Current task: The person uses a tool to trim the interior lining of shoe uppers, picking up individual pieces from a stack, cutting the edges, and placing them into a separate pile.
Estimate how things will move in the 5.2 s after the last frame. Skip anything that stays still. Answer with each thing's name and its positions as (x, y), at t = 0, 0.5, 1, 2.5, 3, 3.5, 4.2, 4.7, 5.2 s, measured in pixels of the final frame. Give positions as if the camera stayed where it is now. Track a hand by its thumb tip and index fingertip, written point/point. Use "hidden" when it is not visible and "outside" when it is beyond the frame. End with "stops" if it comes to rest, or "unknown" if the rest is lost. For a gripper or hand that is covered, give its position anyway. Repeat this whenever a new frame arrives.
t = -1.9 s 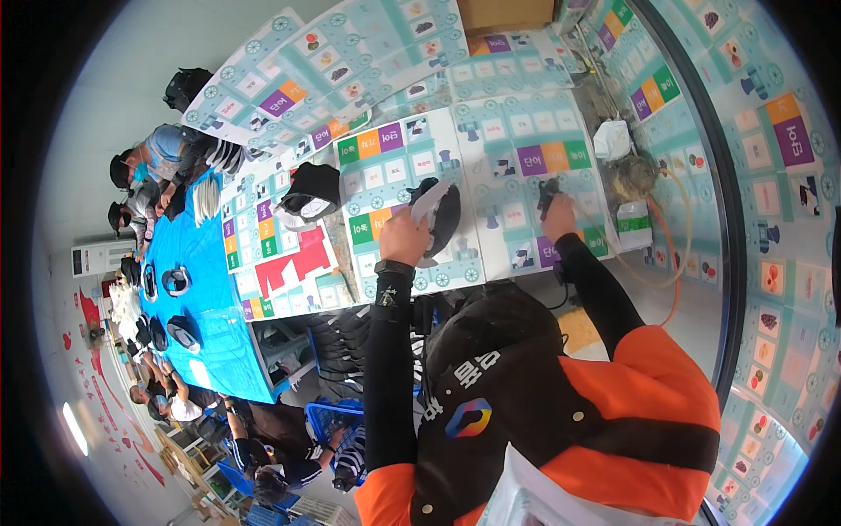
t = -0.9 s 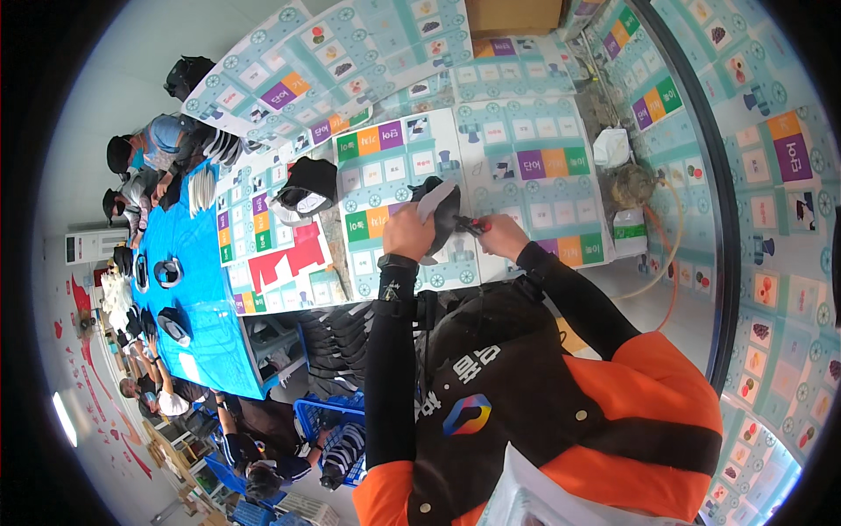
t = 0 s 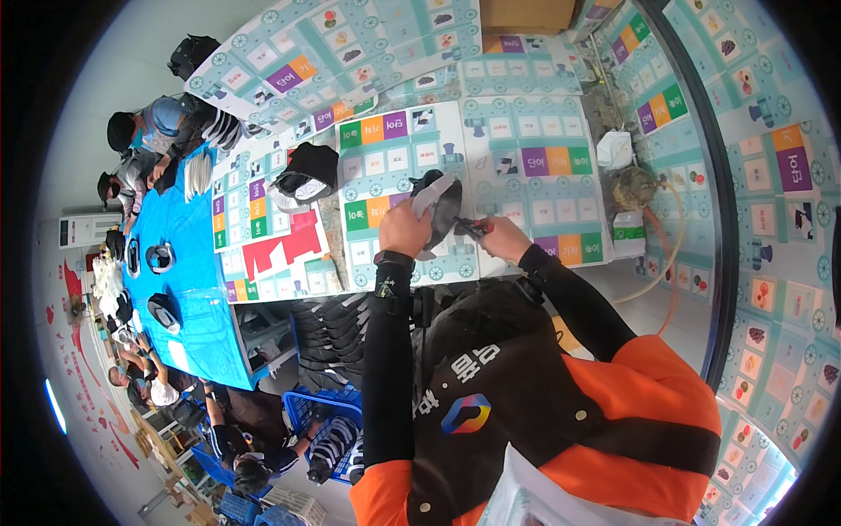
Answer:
handheld steam gun with hose: (474, 229) (479, 217) (485, 217) (549, 196) (549, 196) (549, 196) (549, 196) (549, 196) (555, 181)
black cap with gray brim: (438, 208) (448, 199) (452, 196) hidden hidden (151, 299) (151, 299) (151, 299) hidden
black cap with gray brim: (306, 174) (306, 174) (306, 174) hidden (409, 264) (418, 280) (407, 261) (408, 224) (434, 208)
left hand: (427, 208)/(419, 206) (441, 190)/(432, 191) (443, 189)/(433, 190) (314, 149)/(312, 142) (381, 251)/(371, 229) (390, 274)/(387, 272) (372, 234)/(381, 229) (368, 240)/(364, 231) (426, 207)/(416, 200)
right hand: (482, 238)/(482, 243) (488, 224)/(486, 219) (493, 225)/(493, 222) (555, 257)/(558, 252) (401, 238)/(399, 224) (419, 250)/(418, 245) (402, 250)/(375, 237) (477, 214)/(476, 187) (549, 192)/(558, 182)

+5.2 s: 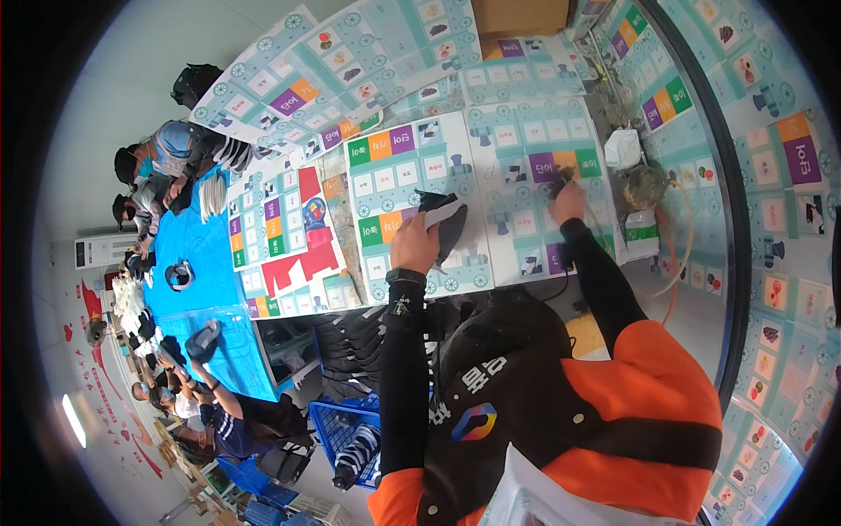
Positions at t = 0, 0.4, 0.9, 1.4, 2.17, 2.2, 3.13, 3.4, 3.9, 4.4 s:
handheld steam gun with hose: (562, 187) (485, 243) (480, 245) (474, 238) (479, 243) (477, 245) (473, 251) (542, 199) (542, 184) (532, 201)
black cap with gray brim: (443, 224) (447, 224) (445, 228) (441, 230) (443, 228) (442, 227) (439, 223) (422, 254) (192, 347) hidden
left hand: (434, 224)/(424, 217) (453, 216)/(432, 211) (448, 220)/(427, 216) (439, 225)/(417, 221) (442, 219)/(419, 217) (443, 218)/(421, 216) (431, 222)/(415, 224) (383, 272)/(380, 278) (221, 384)/(237, 356) (445, 361)/(452, 366)
right hand: (558, 197)/(566, 187) (488, 258)/(484, 254) (485, 254)/(485, 253) (478, 245)/(478, 240) (486, 252)/(484, 246) (486, 251)/(485, 245) (485, 259)/(480, 254) (542, 206)/(542, 197) (532, 200)/(528, 188) (440, 303)/(433, 295)

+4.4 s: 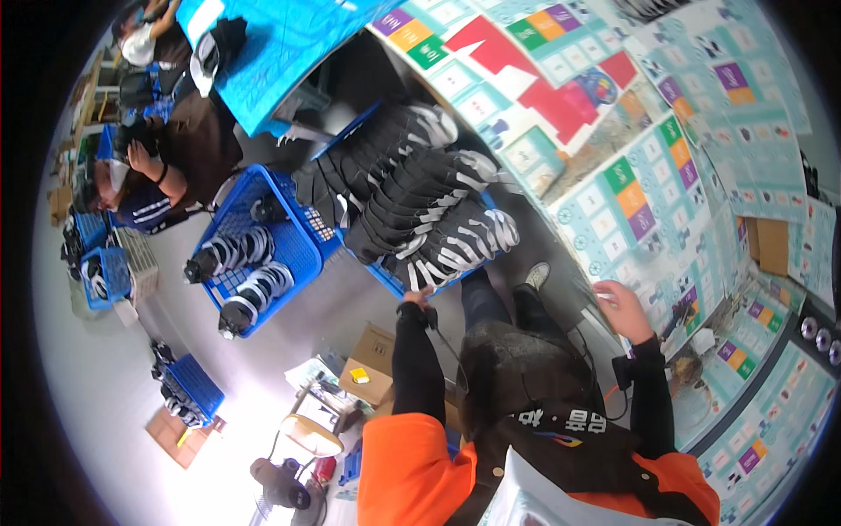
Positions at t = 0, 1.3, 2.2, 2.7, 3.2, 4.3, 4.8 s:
nested stack of black caps: (418, 204) (370, 233) (592, 97) (585, 96) stops
black cap with gray brim: hidden hidden hidden hidden (441, 183) (495, 248) (487, 232)
left hand: (432, 285)/(424, 292) (331, 279)/(323, 267) (593, 90)/(605, 66) (484, 181)/(463, 165) (465, 202)/(462, 198) (488, 287)/(471, 271) (448, 252)/(474, 247)
right hand: (602, 299)/(600, 285) (459, 244)/(452, 227) (529, 209)/(517, 212) (550, 192)/(552, 166) (611, 303)/(609, 297) (499, 284)/(518, 258) (533, 236)/(534, 229)

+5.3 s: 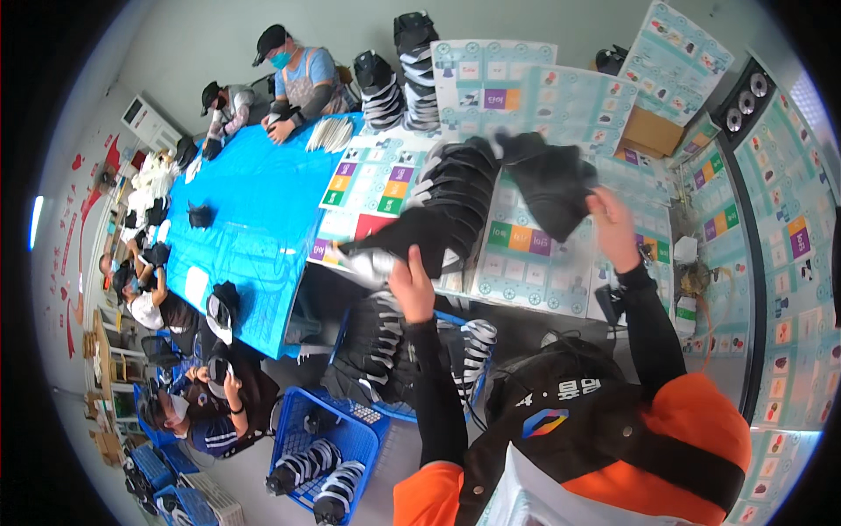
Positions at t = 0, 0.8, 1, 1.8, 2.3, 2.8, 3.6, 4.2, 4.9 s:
black cap with gray brim: (552, 184) (578, 260) (576, 276) (522, 307) (516, 327) (527, 393) (541, 410) (569, 371) (562, 311)
black cap with gray brim: (398, 246) (424, 200) (422, 194) stops
left hand: (414, 251)/(415, 258) (483, 259)/(473, 241) (563, 297)/(572, 260) (501, 307)/(488, 284) (491, 316)/(479, 296) (500, 401)/(481, 394) (524, 426)/(504, 419) (550, 385)/(534, 371) (619, 354)/(575, 336)
right hand: (589, 200)/(590, 193) (610, 229)/(608, 234) (582, 234)/(581, 242) (530, 260)/(524, 255) (543, 323)/(512, 299) (591, 434)/(586, 429) (654, 297)/(586, 346) (571, 337)/(549, 329) (574, 266)/(560, 258)

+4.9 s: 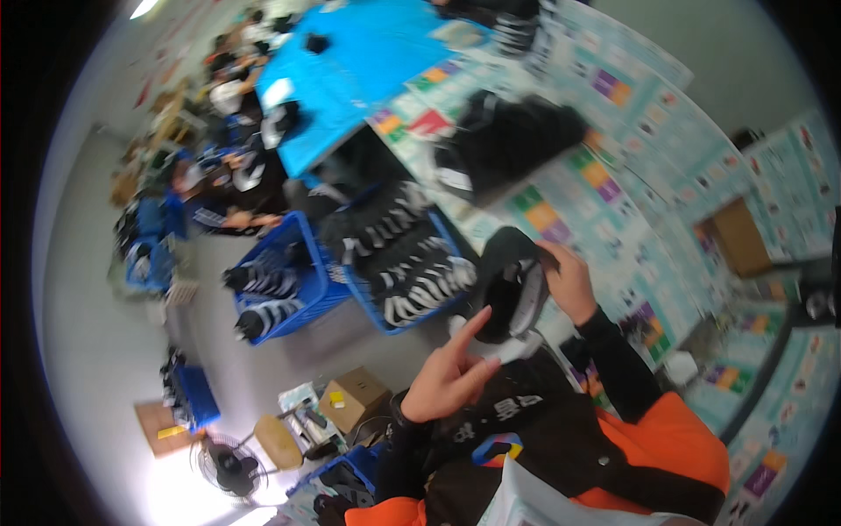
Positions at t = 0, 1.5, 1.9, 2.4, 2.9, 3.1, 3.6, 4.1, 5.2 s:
handheld steam gun with hose: hidden hidden hidden hidden hidden hidden hidden (627, 344) (644, 338)
black cap with gray brim: (509, 289) (563, 281) (554, 287) (528, 285) (512, 299) (482, 291) (490, 263) (543, 280) (612, 281)
left hand: (493, 358)/(479, 306) (408, 334)/(415, 291) (546, 286)/(539, 264) (504, 270)/(501, 269) (490, 259)/(499, 267) (478, 256)/(482, 262) (230, 298)/(245, 232) (502, 263)/(489, 229) (611, 272)/(612, 262)
right hand: (554, 264)/(546, 245) (611, 250)/(609, 236) (593, 259)/(596, 245) (566, 265)/(566, 254) (556, 254)/(548, 257) (513, 281)/(498, 242) (551, 257)/(542, 227) (589, 293)/(592, 286) (623, 345)/(636, 344)

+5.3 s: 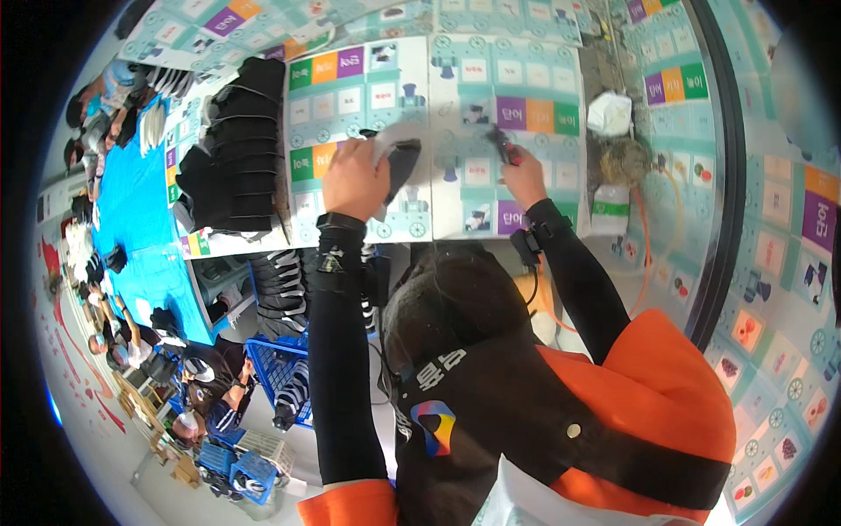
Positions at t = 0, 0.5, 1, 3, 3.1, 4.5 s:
handheld steam gun with hose: (503, 147) (439, 190) (430, 185) (439, 189) (435, 192) (298, 289)
black cap with gray brim: (394, 166) (398, 167) (390, 169) (399, 154) (398, 153) (200, 324)
left hand: (384, 158)/(375, 147) (384, 160)/(371, 147) (380, 162)/(365, 156) (395, 139)/(379, 136) (394, 140)/(378, 135) (227, 343)/(221, 347)
right hand: (502, 166)/(503, 154) (446, 202)/(445, 195) (440, 196)/(440, 191) (451, 201)/(451, 195) (447, 204)/(447, 199) (297, 367)/(278, 275)

